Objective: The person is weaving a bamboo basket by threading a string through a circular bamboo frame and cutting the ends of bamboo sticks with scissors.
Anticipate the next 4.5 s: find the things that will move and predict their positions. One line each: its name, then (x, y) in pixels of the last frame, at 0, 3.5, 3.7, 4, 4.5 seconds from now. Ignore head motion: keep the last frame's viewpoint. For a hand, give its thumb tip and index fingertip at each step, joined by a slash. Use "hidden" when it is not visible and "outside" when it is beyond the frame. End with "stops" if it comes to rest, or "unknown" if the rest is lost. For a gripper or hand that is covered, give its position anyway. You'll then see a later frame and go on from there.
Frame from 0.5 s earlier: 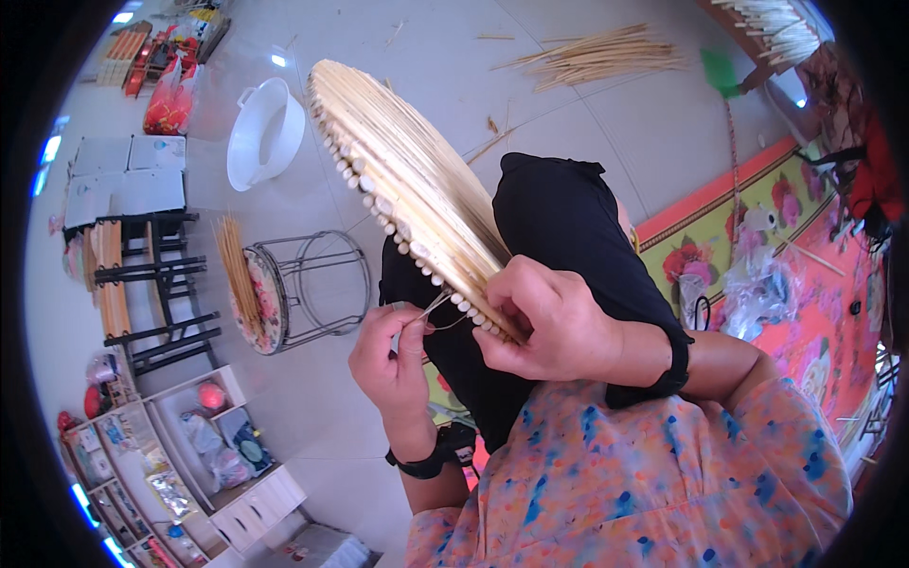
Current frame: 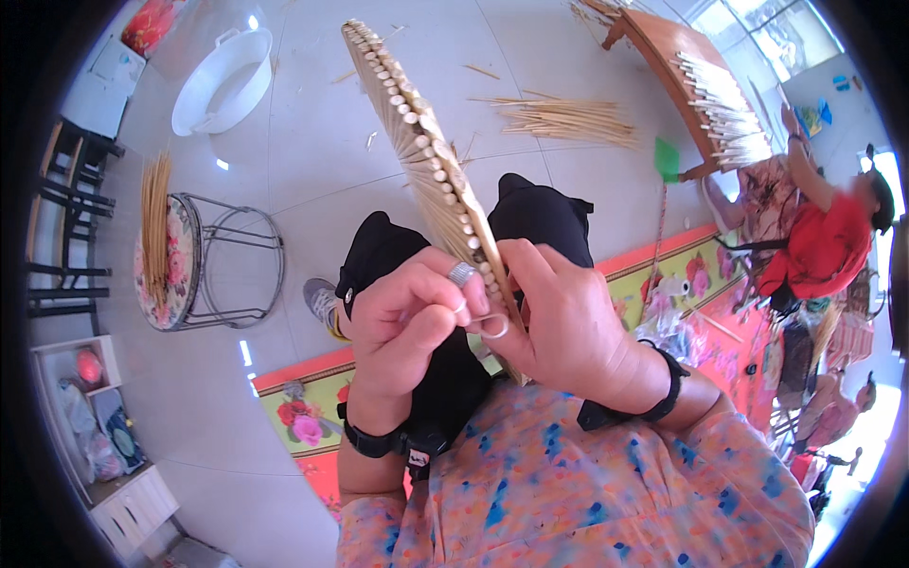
round bamboo stick tray: (433, 185) (467, 199) stops
thin white string: (486, 324) hidden hidden (443, 288) (487, 284)
right hand: (482, 310)/(510, 275) (489, 309)/(512, 268) (492, 308)/(516, 258) (506, 299)/(528, 239) (532, 288)/(550, 240)

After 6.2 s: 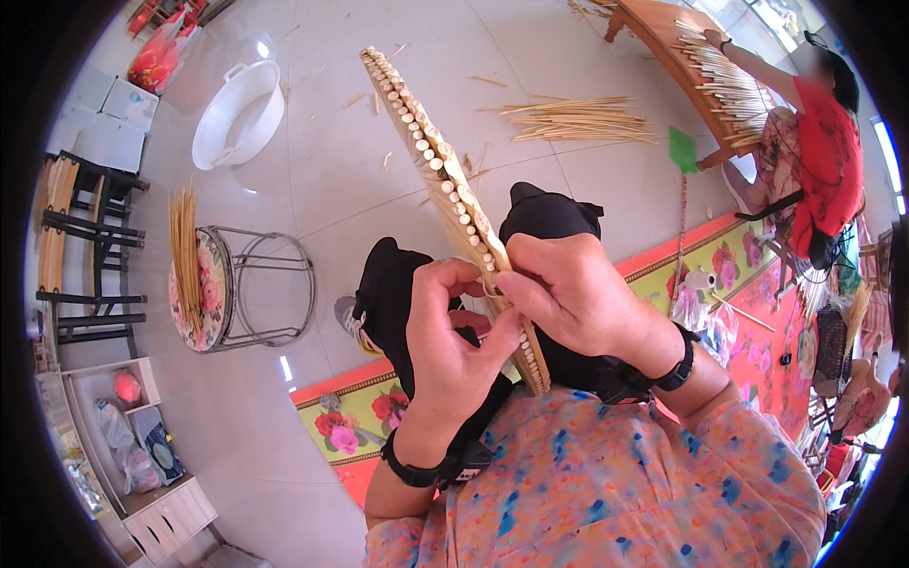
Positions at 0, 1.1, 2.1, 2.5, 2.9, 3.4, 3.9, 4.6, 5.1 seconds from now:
round bamboo stick tray: (457, 213) (481, 199) (452, 227) (456, 226) (456, 225) (452, 225) stops
green-handled scissors: (374, 437) (374, 437) (304, 392) (362, 378) (379, 362) (380, 360) (375, 362) (379, 363) (367, 358)
left hand: (521, 310)/(476, 272) (392, 445)/(383, 447) (343, 405)/(327, 392) (336, 413)/(315, 380) (331, 403)/(320, 365) (327, 404)/(315, 364) (323, 405)/(312, 366) (325, 398)/(314, 367) (293, 374)/(288, 357)
right hand: (500, 284)/(521, 281) (594, 198)/(568, 175) (519, 259)/(532, 260) (510, 263)/(530, 266) (505, 266)/(525, 266) (499, 269)/(516, 267) stops

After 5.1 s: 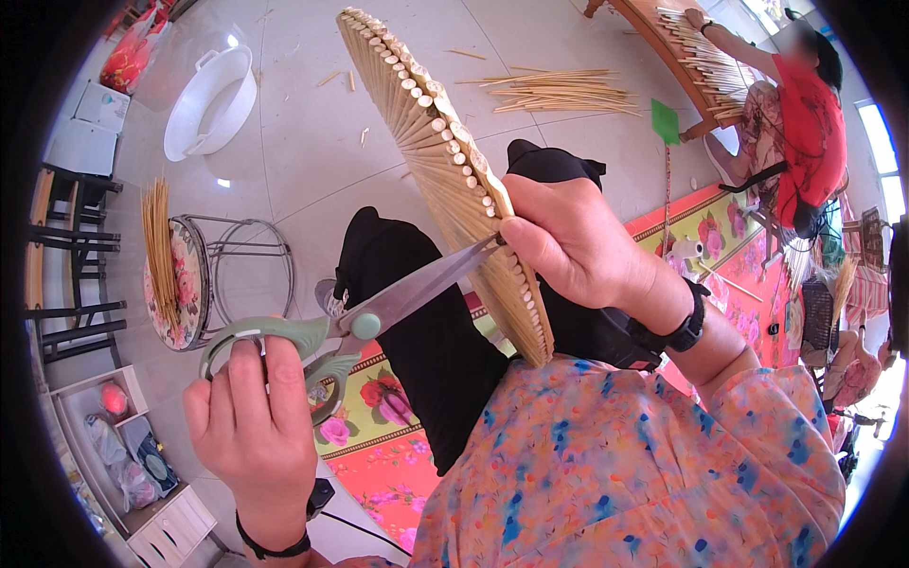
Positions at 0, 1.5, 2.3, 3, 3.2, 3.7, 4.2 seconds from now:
green-handled scissors: (364, 327) (367, 331) (354, 342) (367, 336) (369, 336) (357, 332) (350, 339)
left hand: (276, 360)/(269, 340) (305, 362)/(297, 340) (311, 390)/(294, 354) (298, 389)/(288, 356) (280, 378)/(280, 360) (295, 392)/(279, 349) (291, 406)/(274, 355)
right hand: (500, 227)/(516, 227) (500, 228)/(514, 225) (499, 225)/(516, 230) (494, 227)/(509, 230) (500, 225)/(512, 226) (507, 249)/(512, 232) (503, 254)/(511, 236)

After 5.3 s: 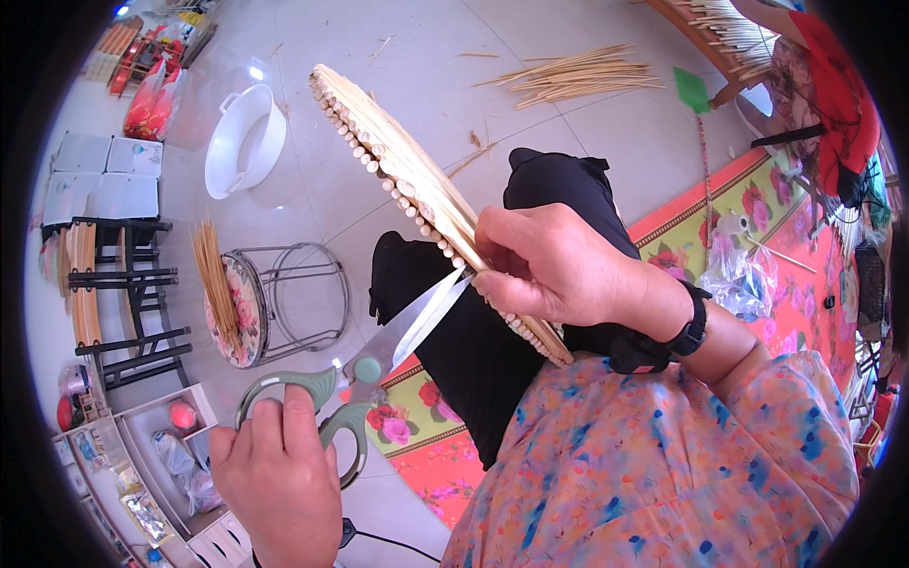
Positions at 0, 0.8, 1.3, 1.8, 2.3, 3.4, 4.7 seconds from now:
round bamboo stick tray: (429, 206) (442, 199) (446, 201) (450, 203) (448, 201) (452, 198) (456, 194)
green-handled scissors: (366, 369) (378, 354) (317, 387) (394, 360) (391, 352) (395, 348) (477, 331)
left hand: (312, 453)/(293, 401) (340, 415)/(326, 372) (350, 382)/(322, 351) (366, 405)/(349, 373) (354, 406)/(334, 373) (347, 410)/(339, 374) (466, 362)/(443, 334)
right hand: (482, 282)/(500, 260) (498, 269)/(506, 253) (496, 276)/(510, 254) (503, 263)/(506, 247) (501, 266)/(506, 247) (506, 264)/(508, 245) (525, 256)/(531, 236)

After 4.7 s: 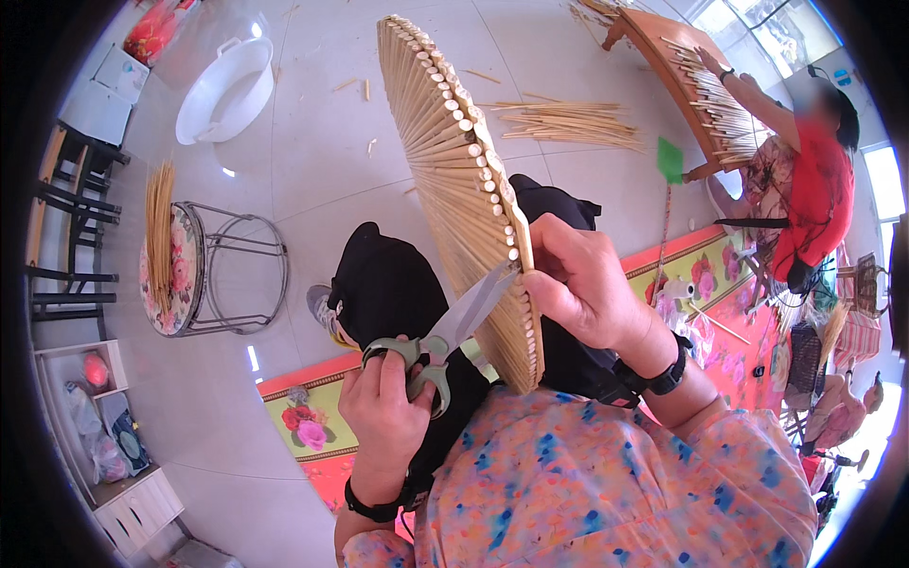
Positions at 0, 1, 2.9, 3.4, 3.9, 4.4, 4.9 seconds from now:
round bamboo stick tray: (466, 202) (467, 201) (461, 200) (457, 202) (460, 200) (461, 207) (433, 212)
green-handled scissors: (436, 348) (446, 357) (405, 383) (425, 368) (422, 365) (349, 378) (339, 389)
left hand: (417, 378)/(402, 344) (430, 406)/(410, 375) (422, 424)/(404, 394) (416, 417)/(392, 390) (407, 414)/(388, 391) (302, 441)/(283, 403) (274, 482)/(253, 420)
right hand: (524, 280)/(528, 262) (530, 279)/(533, 258) (514, 283)/(523, 264) (513, 282)/(519, 264) (513, 283)/(519, 265) (494, 290)/(514, 278) (470, 306)/(499, 296)

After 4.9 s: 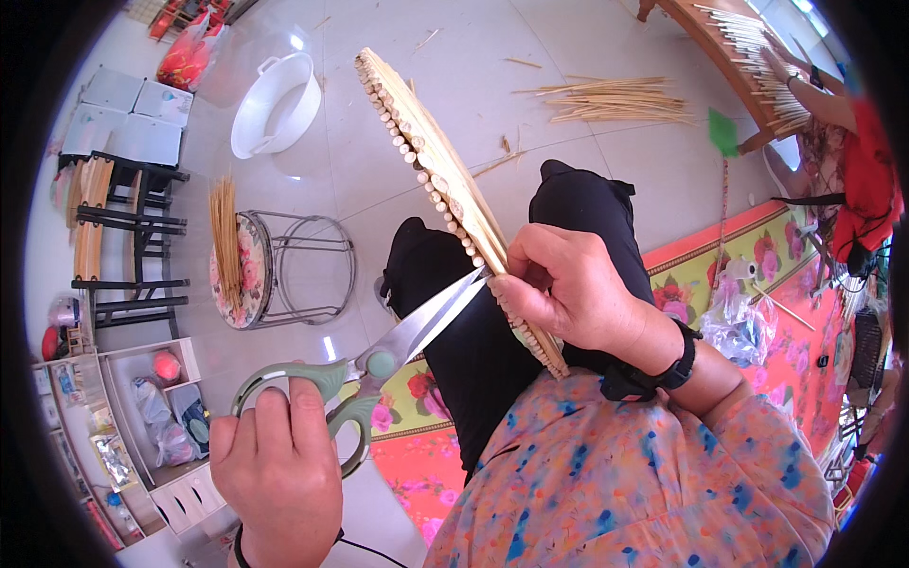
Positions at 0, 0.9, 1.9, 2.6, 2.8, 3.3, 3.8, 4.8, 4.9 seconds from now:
round bamboo stick tray: (457, 206) (452, 205) (468, 205) (448, 208) (454, 204) (474, 199) (471, 205) (472, 196) (472, 194)
green-handled scissors: (378, 365) (379, 360) (383, 361) (368, 360) (369, 350) (388, 334) (347, 372) (453, 341) (455, 339)
left hand: (318, 444)/(299, 388) (283, 420)/(293, 439) (334, 424)/(319, 385) (297, 440)/(287, 391) (278, 426)/(278, 385) (325, 384)/(324, 353) (371, 386)/(349, 359) (434, 379)/(416, 359) (434, 380)/(417, 361)
right hand: (497, 289)/(526, 279) (496, 275)/(530, 282) (504, 273)/(529, 274) (495, 279)/(523, 284) (493, 284)/(521, 280) (507, 282)/(531, 275) (511, 279)/(528, 274) (523, 274)/(544, 272) (525, 271)/(545, 272)

